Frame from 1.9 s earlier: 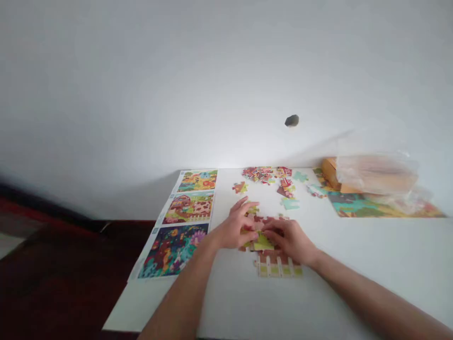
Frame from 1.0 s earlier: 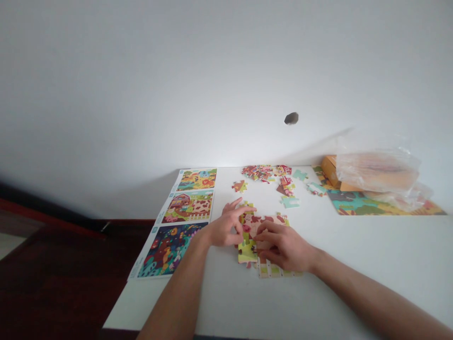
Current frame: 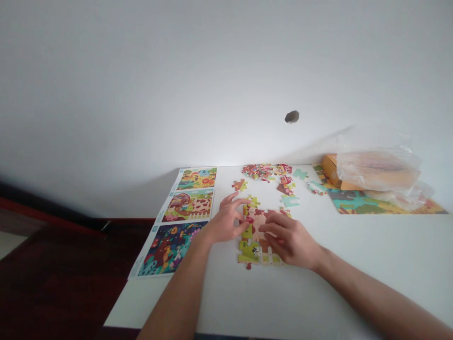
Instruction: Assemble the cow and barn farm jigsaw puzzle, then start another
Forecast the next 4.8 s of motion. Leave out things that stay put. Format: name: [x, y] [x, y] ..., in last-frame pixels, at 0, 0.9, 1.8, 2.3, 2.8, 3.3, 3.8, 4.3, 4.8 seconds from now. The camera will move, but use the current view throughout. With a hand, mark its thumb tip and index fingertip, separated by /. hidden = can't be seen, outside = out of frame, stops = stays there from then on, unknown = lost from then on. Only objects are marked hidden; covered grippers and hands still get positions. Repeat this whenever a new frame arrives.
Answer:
lime green puzzle piece: [248, 253] [249, 254] [257, 236] [267, 224] [268, 219] [272, 207] [265, 211] stops
left hand: [247, 224]/[244, 230] [246, 226]/[251, 219] [246, 227]/[251, 217] [244, 226]/[251, 218] [257, 233]/[260, 211] [259, 245]/[262, 209] [259, 246]/[266, 217] stops
right hand: [268, 237]/[258, 234] [252, 273]/[245, 249] [268, 249]/[261, 229] [274, 235]/[269, 218] [276, 229]/[270, 216] [277, 215]/[276, 204] [275, 215]/[270, 211] [278, 217]/[270, 215] [282, 221]/[265, 217]

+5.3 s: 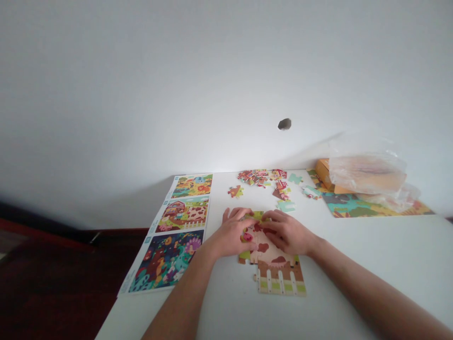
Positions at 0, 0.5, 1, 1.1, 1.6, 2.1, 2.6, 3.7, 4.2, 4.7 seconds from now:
orange and green puzzle piece: [235, 192] [235, 192] [235, 192] [235, 192] [235, 192] [235, 192] [235, 192] [234, 201] [232, 204] [232, 207]
left hand: [257, 250]/[260, 224] [255, 248]/[261, 224] [254, 248]/[262, 224] [254, 247]/[261, 223] [253, 245]/[258, 222] [253, 245]/[257, 222] [256, 243]/[258, 221] [237, 209]/[235, 199] [234, 209]/[229, 203] [233, 211]/[228, 196]
right hand: [270, 234]/[258, 230] [282, 212]/[276, 209] [283, 211]/[292, 201] [284, 210]/[291, 201] [284, 212]/[288, 205] [286, 211]/[283, 207] [269, 235]/[264, 222] [270, 233]/[268, 224] stops

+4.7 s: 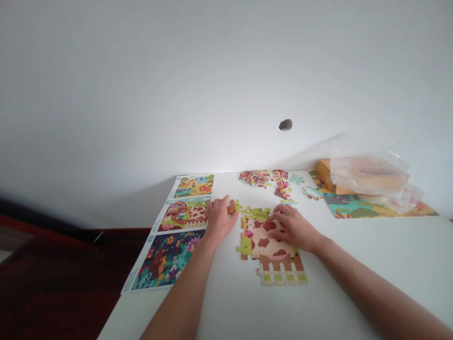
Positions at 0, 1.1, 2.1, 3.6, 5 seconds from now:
orange and green puzzle piece: [234, 207] [250, 246] [244, 269] [277, 200] [268, 203]
mint puzzle piece with red spots: [311, 193] [311, 193] [311, 193] [311, 193] [289, 197]
left hand: [234, 211]/[229, 197] [257, 227]/[262, 219] [252, 227]/[262, 222] [256, 237]/[263, 221] [255, 236]/[262, 222]
right hand: [271, 233]/[269, 223] [262, 256]/[257, 256] [255, 277]/[250, 265] [285, 210]/[279, 201] [298, 200]/[294, 188]

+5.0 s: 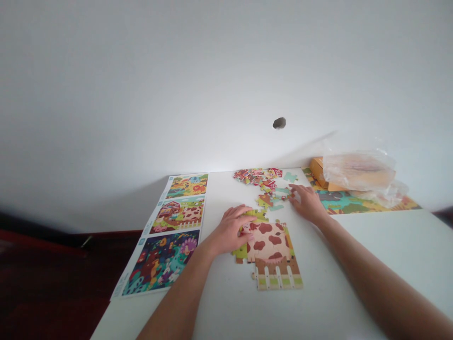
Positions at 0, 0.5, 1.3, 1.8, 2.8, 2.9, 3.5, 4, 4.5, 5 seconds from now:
red barn window puzzle piece: hidden hidden hidden hidden [271, 181] [271, 181] [271, 182] [274, 187] [272, 194] [271, 192]
right hand: [292, 197]/[289, 186] [286, 200]/[281, 192] [272, 211]/[265, 202] [275, 209]/[268, 203] [277, 205]/[273, 196] [277, 204]/[275, 193] [274, 206]/[270, 193] [276, 204]/[275, 191] [288, 203]/[273, 196] [274, 209]/[269, 205]

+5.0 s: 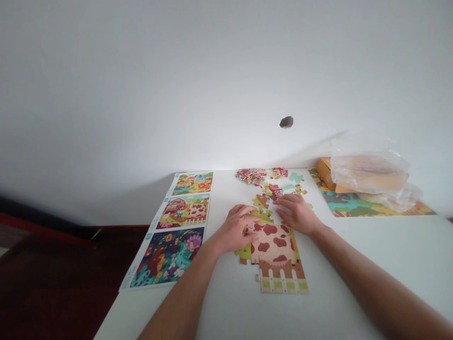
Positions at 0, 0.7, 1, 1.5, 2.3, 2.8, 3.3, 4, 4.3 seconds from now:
red barn window puzzle piece: [276, 192] [276, 192] [276, 192] [276, 192] [276, 192] [276, 192] [278, 187] [281, 186] [285, 187]
right hand: [279, 210]/[274, 205] [274, 218]/[270, 214] [274, 217]/[270, 214] [280, 208]/[274, 207] [294, 196]/[294, 190] [291, 199]/[289, 190] [277, 207]/[273, 197] [276, 209]/[268, 199] [267, 206]/[262, 203]

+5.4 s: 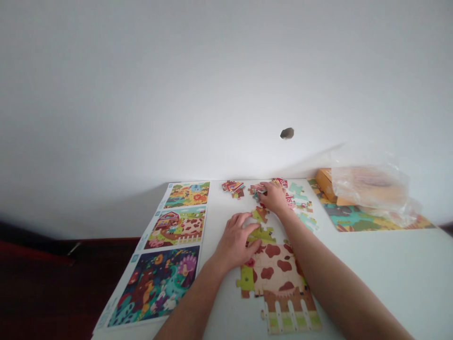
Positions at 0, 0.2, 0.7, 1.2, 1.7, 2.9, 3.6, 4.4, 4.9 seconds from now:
teal and red puzzle piece: [258, 191] [262, 199] [256, 195] [260, 193] [263, 191] hidden hidden hidden hidden
red striped puzzle piece: [235, 188] [235, 188] [235, 188] [235, 188] [235, 188] [234, 191] [243, 193] [248, 197] [251, 183]
red and pale blue puzzle piece: [227, 186] [227, 186] [227, 186] [227, 186] [227, 186] [227, 186] [237, 193] [221, 204] [221, 204]
right hand: [260, 193]/[260, 185] [264, 188]/[261, 187] [253, 200]/[254, 186] unknown

